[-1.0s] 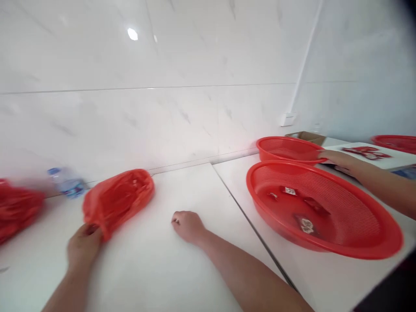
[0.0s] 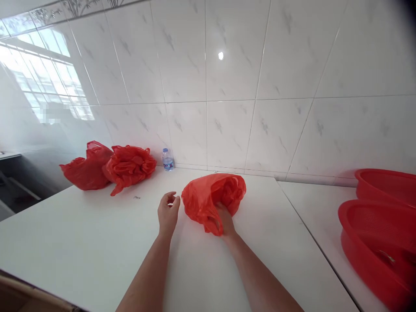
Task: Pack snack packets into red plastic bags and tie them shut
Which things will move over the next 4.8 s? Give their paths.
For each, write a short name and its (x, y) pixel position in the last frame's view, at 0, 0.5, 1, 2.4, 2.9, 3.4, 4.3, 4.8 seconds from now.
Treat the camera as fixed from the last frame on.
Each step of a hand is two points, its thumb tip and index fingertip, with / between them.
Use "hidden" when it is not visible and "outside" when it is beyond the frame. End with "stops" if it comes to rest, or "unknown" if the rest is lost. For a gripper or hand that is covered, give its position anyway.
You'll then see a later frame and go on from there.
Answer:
red plastic bag stuffed with bags: (213, 199) (206, 203) (178, 189) (180, 192) stops
thin red plastic bag: hidden (221, 210) (247, 200) (233, 199) (259, 211) (229, 231) (251, 226) (250, 223)
left hand: (181, 199)/(182, 197) (184, 207)/(187, 197) (176, 198)/(162, 189) (243, 232)/(244, 220) (221, 211)/(218, 213) (237, 229)/(249, 223) (220, 214)/(218, 215) (215, 211)/(212, 212)
right hand: (207, 216)/(205, 204) (234, 204)/(233, 205) (273, 203)/(271, 205) (249, 218)/(245, 210) (275, 207)/(272, 206) (252, 231)/(249, 224) unknown

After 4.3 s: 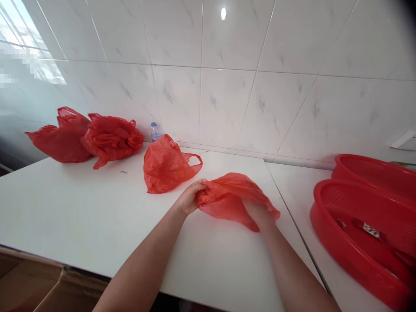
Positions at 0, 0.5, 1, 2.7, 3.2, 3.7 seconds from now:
left hand: (207, 187)/(205, 188) (203, 185)/(199, 186) (204, 186)/(200, 186) (226, 194)/(221, 190) unknown

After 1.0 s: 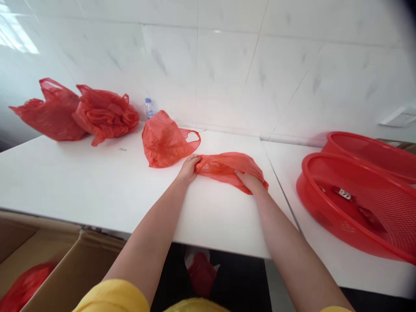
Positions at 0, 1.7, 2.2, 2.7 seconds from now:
left hand: (203, 158)/(199, 158) (223, 165)/(218, 160) unknown
right hand: (237, 167)/(242, 164) (239, 166)/(239, 171) (252, 155)/(246, 164) (254, 158)/(250, 159)

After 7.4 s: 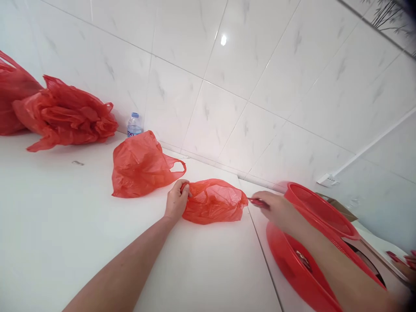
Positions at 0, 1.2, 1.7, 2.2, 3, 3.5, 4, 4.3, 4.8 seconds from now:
red snack packet with round logo: (304, 260) hidden hidden hidden hidden hidden (294, 213) (226, 212) (213, 203)

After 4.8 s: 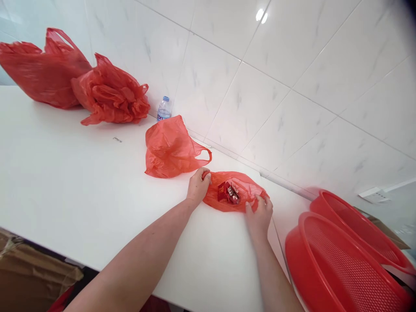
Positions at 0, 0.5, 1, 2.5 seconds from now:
right hand: (250, 201)/(256, 194) (256, 199)/(266, 198) (256, 206)/(255, 202) (267, 204)/(261, 207)

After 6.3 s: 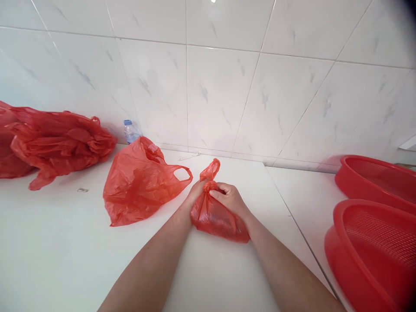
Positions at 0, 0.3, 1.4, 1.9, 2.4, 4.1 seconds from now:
thin red plastic bag: (218, 214) (219, 217) (225, 221) (226, 219) (224, 217) (238, 202)
left hand: (212, 181)/(208, 187) (220, 183)/(218, 185) (219, 180)/(221, 176) (216, 180)/(218, 186) (222, 189)/(221, 188) (235, 209)/(232, 185)
right hand: (211, 191)/(208, 192) (218, 183)/(215, 183) (220, 189)/(225, 176) (228, 187)/(225, 184) (222, 191)/(222, 189) (233, 190)/(232, 190)

